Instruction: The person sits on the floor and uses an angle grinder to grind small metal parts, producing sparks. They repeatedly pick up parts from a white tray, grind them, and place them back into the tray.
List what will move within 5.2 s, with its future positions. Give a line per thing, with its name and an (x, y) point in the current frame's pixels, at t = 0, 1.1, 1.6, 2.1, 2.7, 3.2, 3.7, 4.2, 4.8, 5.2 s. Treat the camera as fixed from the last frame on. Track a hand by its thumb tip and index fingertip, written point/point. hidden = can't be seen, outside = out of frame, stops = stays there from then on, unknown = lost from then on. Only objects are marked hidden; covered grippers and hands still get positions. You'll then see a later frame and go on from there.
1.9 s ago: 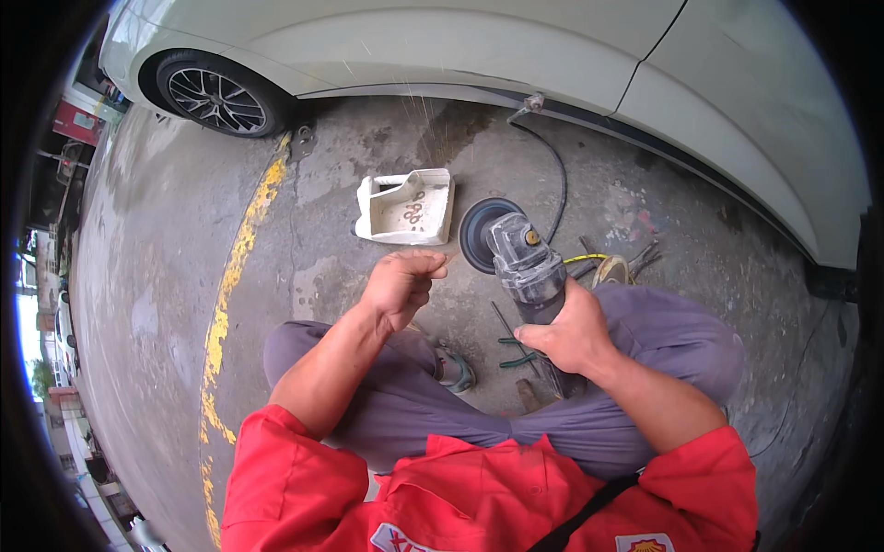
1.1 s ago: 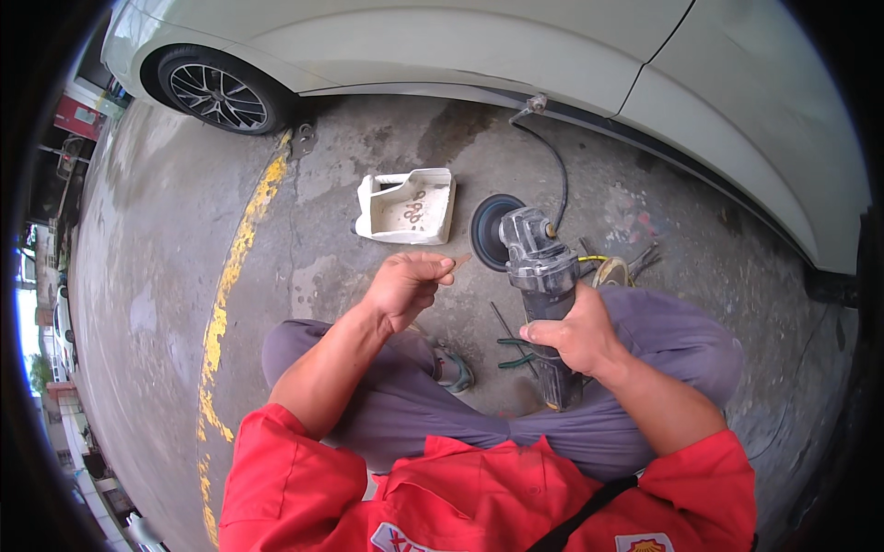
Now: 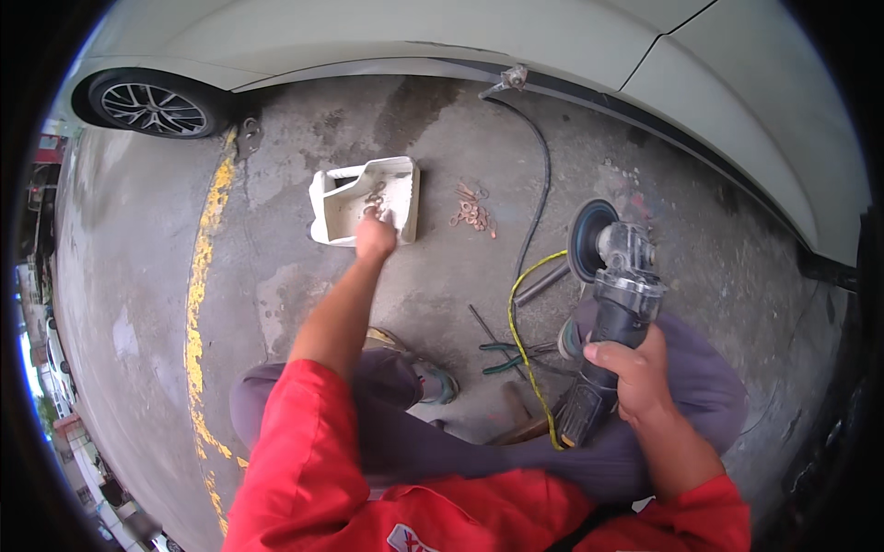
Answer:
gray and black angle grinder: (624, 304) (581, 302) (540, 330) (530, 318) (525, 317) (537, 308) (528, 312) stops
small copper pull tab: hidden (431, 239) (412, 297) (419, 295) (415, 297) (413, 294) (427, 295) (418, 288) stops
left hand: (391, 212)/(376, 210) (418, 245)/(423, 256) (401, 303)/(409, 325) (406, 298)/(404, 322) (402, 294)/(398, 321) (401, 292)/(409, 309) (414, 290)/(415, 316) stops
right hand: (593, 348)/(597, 327) (546, 359)/(560, 320) (520, 385)/(530, 350) (511, 379)/(522, 331) (510, 375)/(514, 336) (516, 362)/(523, 326) (512, 370)/(519, 331) stops

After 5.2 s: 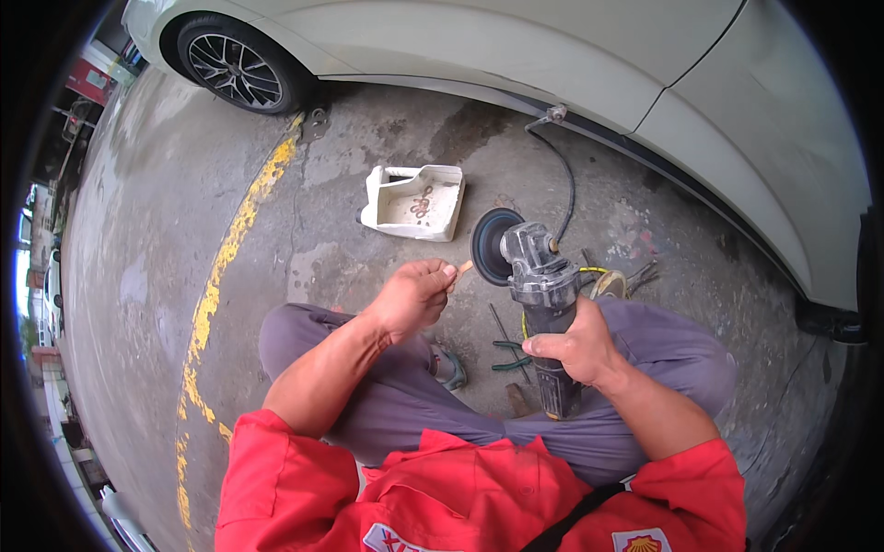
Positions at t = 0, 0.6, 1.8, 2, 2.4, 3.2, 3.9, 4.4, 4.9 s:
small copper pull tab: (464, 268) (458, 257) (455, 254) (453, 252) (453, 249) (460, 261) (461, 263) (463, 261) (465, 254)
left hand: (453, 266)/(449, 288) (449, 264)/(443, 267) (440, 257)/(443, 261) (445, 257)/(446, 261) (446, 259)/(445, 257) (449, 267)/(450, 261) (448, 263)/(450, 273) stops
right hand: (527, 343)/(532, 315) (528, 338)/(533, 311) (535, 334)/(539, 315) (534, 337)/(538, 318) (534, 340)/(531, 312) (536, 338)/(536, 310) (538, 332)/(544, 314) (531, 333)/(538, 307) (533, 329)/(544, 302)

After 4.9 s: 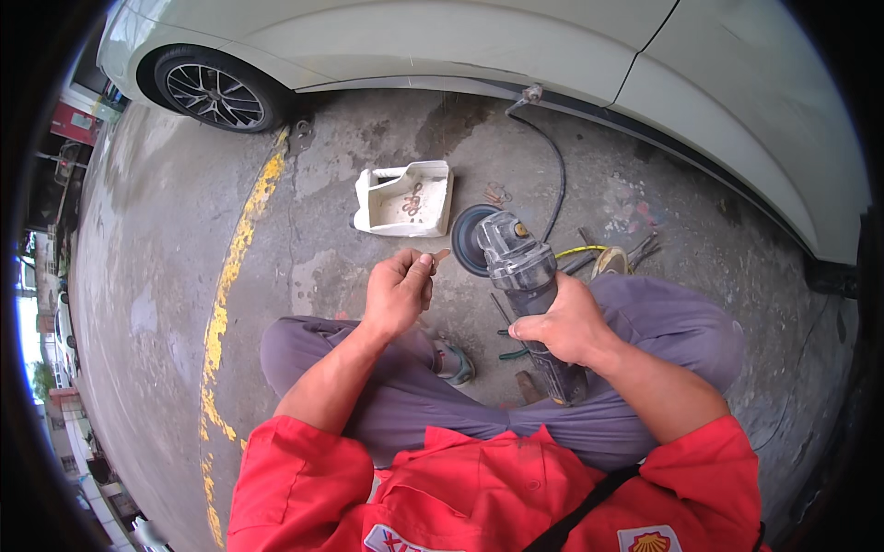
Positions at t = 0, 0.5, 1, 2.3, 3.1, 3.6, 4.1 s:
gray and black angle grinder: (526, 279) (531, 276) (542, 268) (534, 271) (535, 275) (537, 273) (563, 264)
small copper pull tab: (439, 255) (445, 260) (441, 262) (438, 248) (445, 252) (449, 252) (449, 232)
left hand: (428, 255)/(431, 276) (434, 260)/(437, 278) (423, 255)/(433, 251) (425, 250)/(429, 248) (433, 252)/(435, 256) (437, 253)/(439, 254) (438, 232)/(439, 235)
right hand: (515, 327)/(526, 296) (517, 324)/(528, 294) (525, 316)/(539, 289) (523, 320)/(528, 297) (523, 322)/(532, 291) (526, 321)/(533, 289) (544, 308)/(553, 282)

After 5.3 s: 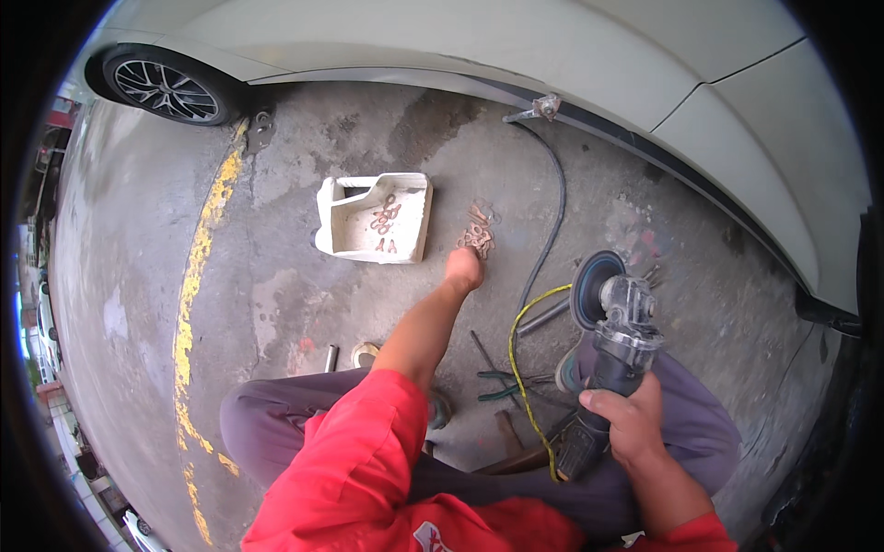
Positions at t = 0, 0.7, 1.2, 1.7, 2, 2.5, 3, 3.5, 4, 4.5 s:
gray and black angle grinder: (623, 352) (553, 376) (545, 373) (545, 379) (544, 376) (537, 378) (544, 389) (540, 387) stops
left hand: (478, 257)/(477, 258) (410, 334)/(415, 341) (414, 334)/(420, 345) (410, 337)/(413, 348) (414, 348)/(417, 351) (405, 350)/(403, 346) (402, 347)/(401, 343) (408, 344)/(408, 339) stops
right hand: (586, 397)/(595, 368) (522, 433)/(541, 388) (518, 430)/(533, 386) (515, 436)/(528, 393) (518, 430)/(529, 394) (517, 436)/(522, 398) (521, 445)/(530, 419) (519, 442)/(527, 419) (513, 440)/(525, 411) (513, 437)/(529, 395)

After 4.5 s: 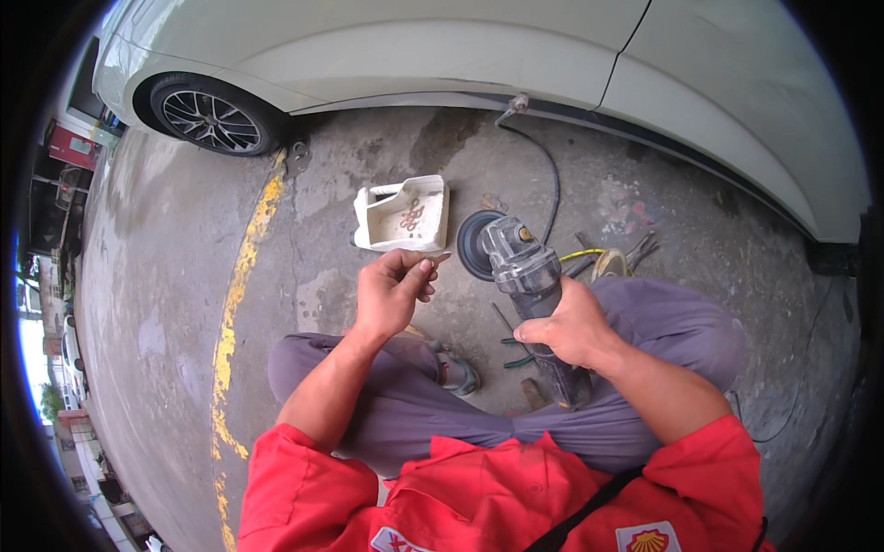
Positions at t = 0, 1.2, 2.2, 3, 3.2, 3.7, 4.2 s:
gray and black angle grinder: (530, 283) (537, 274) (527, 283) (524, 286) (523, 287) (521, 288) (576, 267)
small copper pull tab: (441, 258) (434, 257) (438, 258) (434, 267) (438, 265) (440, 269) (434, 231)
left hand: (427, 262)/(431, 265) (419, 259)/(428, 258) (425, 262)/(424, 260) (420, 264)/(422, 268) (424, 266)/(425, 268) (429, 267)/(429, 271) (426, 230)/(427, 231)
right hand: (518, 329)/(529, 300) (524, 322)/(537, 292) (516, 332)/(527, 301) (518, 332)/(529, 293) (516, 334)/(526, 290) (516, 335)/(526, 297) (550, 310)/(558, 286)

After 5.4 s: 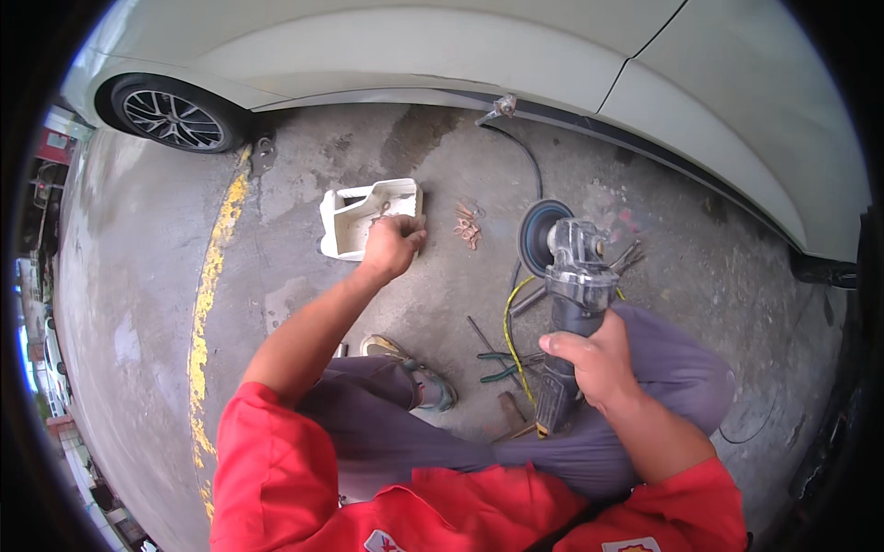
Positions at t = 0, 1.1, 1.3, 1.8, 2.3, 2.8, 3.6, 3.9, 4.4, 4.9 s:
gray and black angle grinder: (580, 294) (528, 324) (535, 320) (537, 323) (533, 320) (529, 319) (524, 322) stops
small copper pull tab: (423, 230) (443, 302) (440, 297) (440, 299) (440, 291) (439, 292) (431, 288) stops
left hand: (423, 236)/(419, 238) (435, 296)/(440, 310) (430, 299)/(435, 315) (433, 303)/(436, 320) (429, 304)/(426, 301) (421, 304)/(423, 296) (421, 302)/(420, 293) (420, 301)/(417, 296) (426, 301)/(423, 301) (420, 302)/(422, 311)
right hand: (547, 341)/(556, 314) (513, 371)/(520, 343) (514, 371)/(522, 343) (519, 376)/(521, 344) (517, 370)/(521, 342) (515, 370)/(518, 346) (512, 371)/(515, 347) (510, 368)/(515, 343) stops

